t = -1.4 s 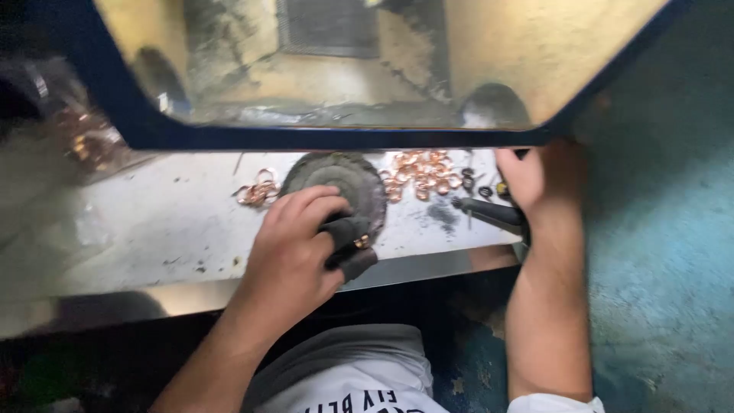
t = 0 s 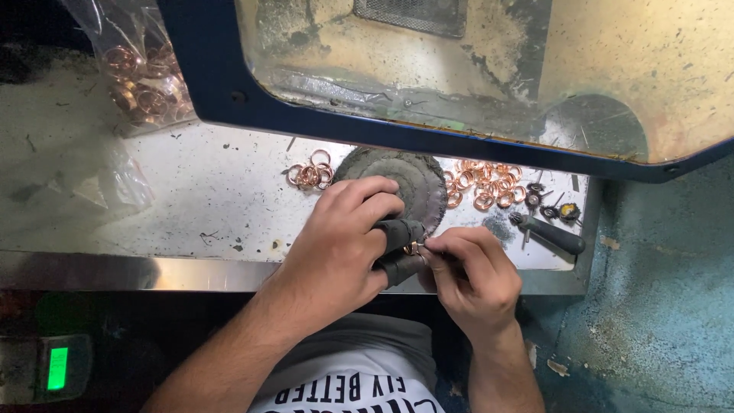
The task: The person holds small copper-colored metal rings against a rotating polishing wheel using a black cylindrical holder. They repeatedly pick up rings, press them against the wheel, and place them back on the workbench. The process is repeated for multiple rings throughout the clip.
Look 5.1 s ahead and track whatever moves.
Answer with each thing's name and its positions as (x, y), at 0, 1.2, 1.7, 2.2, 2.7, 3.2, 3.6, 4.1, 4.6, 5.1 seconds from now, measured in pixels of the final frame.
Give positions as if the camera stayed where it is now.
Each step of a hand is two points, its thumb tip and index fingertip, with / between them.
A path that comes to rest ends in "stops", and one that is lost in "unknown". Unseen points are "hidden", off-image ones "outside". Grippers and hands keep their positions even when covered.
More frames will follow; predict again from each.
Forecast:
thin metal pick: (427, 249) (423, 248) (427, 245) (428, 248) (429, 239) (428, 245) (429, 242) (425, 244) (426, 243) (454, 244)
right hand: (431, 246)/(435, 243) (428, 247)/(434, 242) (432, 249)/(439, 244) (431, 250)/(439, 249) (431, 240)/(436, 236) (430, 242)/(429, 245) (429, 248)/(435, 238) (429, 248)/(434, 242) (434, 241)/(435, 241) (459, 244)/(466, 244)

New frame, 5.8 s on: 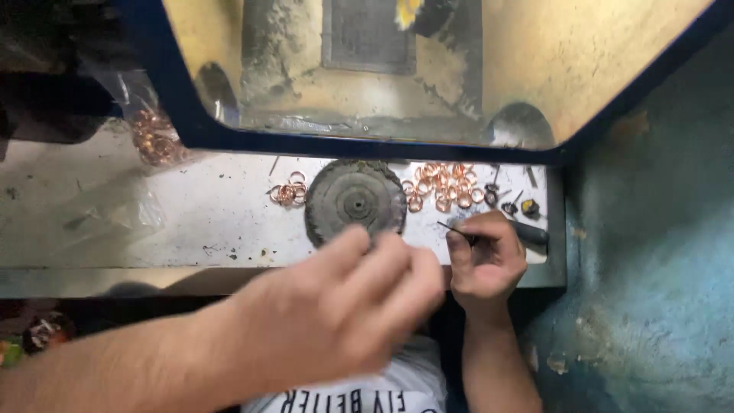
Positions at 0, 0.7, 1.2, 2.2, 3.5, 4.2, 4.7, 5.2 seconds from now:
thin metal pick: (456, 231) (464, 229) (519, 171) (522, 173) (395, 245) stops
left hand: (415, 296)/(411, 260) (387, 242)/(350, 231) (386, 256)/(361, 239) (387, 253)/(360, 240) (356, 256)/(352, 243) (360, 262)/(357, 246) (352, 261)/(352, 246) (352, 260)/(355, 245)
right hand: (456, 233)/(463, 231) (455, 227)/(465, 228) (525, 181)/(536, 165) (524, 191)/(523, 186) (398, 244)/(403, 241) (403, 246)/(408, 241) (400, 246)/(403, 241) (397, 244)/(398, 241)

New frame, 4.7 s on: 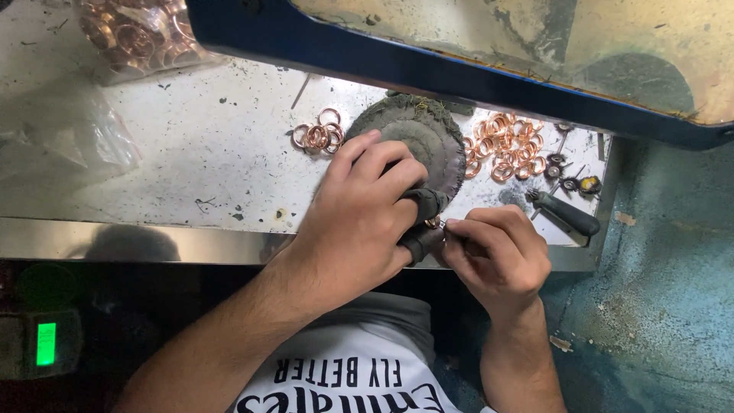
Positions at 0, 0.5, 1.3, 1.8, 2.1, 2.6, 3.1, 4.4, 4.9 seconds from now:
thin metal pick: (445, 225) (444, 225) (445, 224) (445, 224) (445, 224) (444, 226) (482, 221) (461, 201) (456, 209)
left hand: (391, 240)/(395, 223) (393, 240)/(399, 222) (394, 238)/(398, 224) (393, 236)/(399, 223) (392, 236)/(395, 224) (433, 228)/(409, 215) (442, 231)/(409, 213) (394, 232)/(397, 229) (394, 235)/(393, 218)
right hand: (451, 227)/(457, 223) (448, 225)/(452, 222) (449, 229)/(457, 223) (447, 228)/(456, 223) (450, 227)/(456, 223) (446, 227)/(451, 222) (489, 232)/(497, 226) (444, 225)/(446, 209) (441, 233)/(446, 214)

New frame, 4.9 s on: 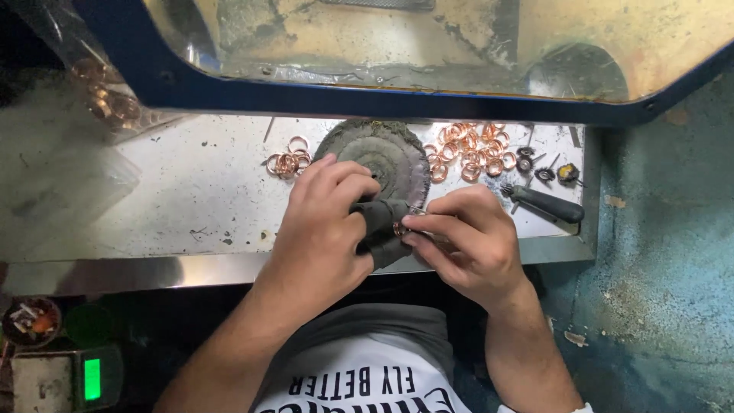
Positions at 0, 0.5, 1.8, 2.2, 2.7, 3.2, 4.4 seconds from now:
thin metal pick: (419, 211) (416, 211) (413, 221) (411, 223) (412, 225) (411, 226) (544, 151)
left hand: (368, 242)/(363, 226) (390, 235)/(366, 227) (366, 239)/(369, 229) (367, 237)/(370, 229) (368, 236)/(370, 230) (371, 238)/(367, 230) (413, 266)/(378, 220)
right hand: (408, 235)/(410, 217) (442, 225)/(423, 224) (416, 226)/(413, 221) (415, 224)/(409, 221) (419, 224)/(413, 227) (416, 226)/(412, 228) (515, 275)/(495, 283)

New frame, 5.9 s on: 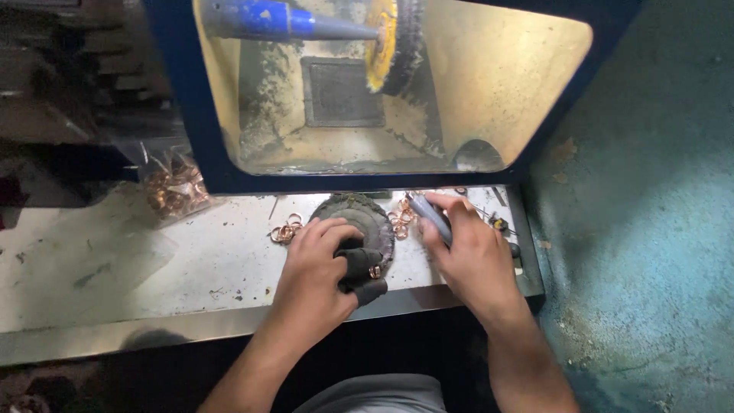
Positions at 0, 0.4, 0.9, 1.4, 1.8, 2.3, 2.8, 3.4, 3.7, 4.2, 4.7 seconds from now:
gray rotary handpiece with black cable: (434, 218) (422, 214) (418, 236) (411, 233) (410, 230) (397, 253) (425, 248) (427, 268) (419, 270) (412, 268) (409, 267)
left hand: (387, 289)/(363, 262) (385, 288)/(357, 273) (369, 282)/(351, 274) (352, 283)/(352, 275) (361, 280)/(354, 267) (355, 281)/(341, 269) (347, 290)/(349, 282) (346, 287)/(344, 282) (345, 281)/(349, 276) (347, 287)/(345, 281) (345, 288)/(345, 284)
right hand: (426, 223)/(430, 199) (416, 219)/(419, 200) (392, 258)/(417, 214) (372, 272)/(405, 205) (375, 272)/(403, 202) (382, 265)/(382, 209) (402, 259)/(429, 227) (405, 276)/(426, 253) (393, 282)/(415, 257) (388, 279)/(408, 257) (389, 276)/(406, 255)

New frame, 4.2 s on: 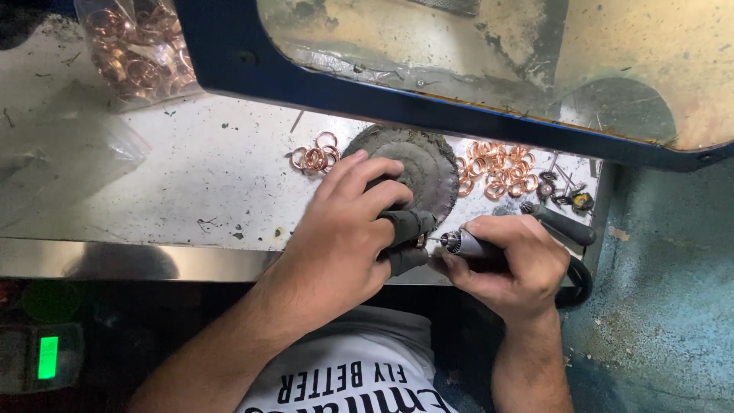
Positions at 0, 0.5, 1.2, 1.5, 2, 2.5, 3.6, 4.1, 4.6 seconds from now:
left hand: (385, 252)/(385, 246) (382, 252)/(383, 247) (383, 254)/(387, 247) (392, 254)/(406, 234) (421, 262)/(398, 243) (380, 253)/(387, 248) (382, 255)/(392, 242) (382, 254)/(388, 248) (400, 250)/(395, 243)

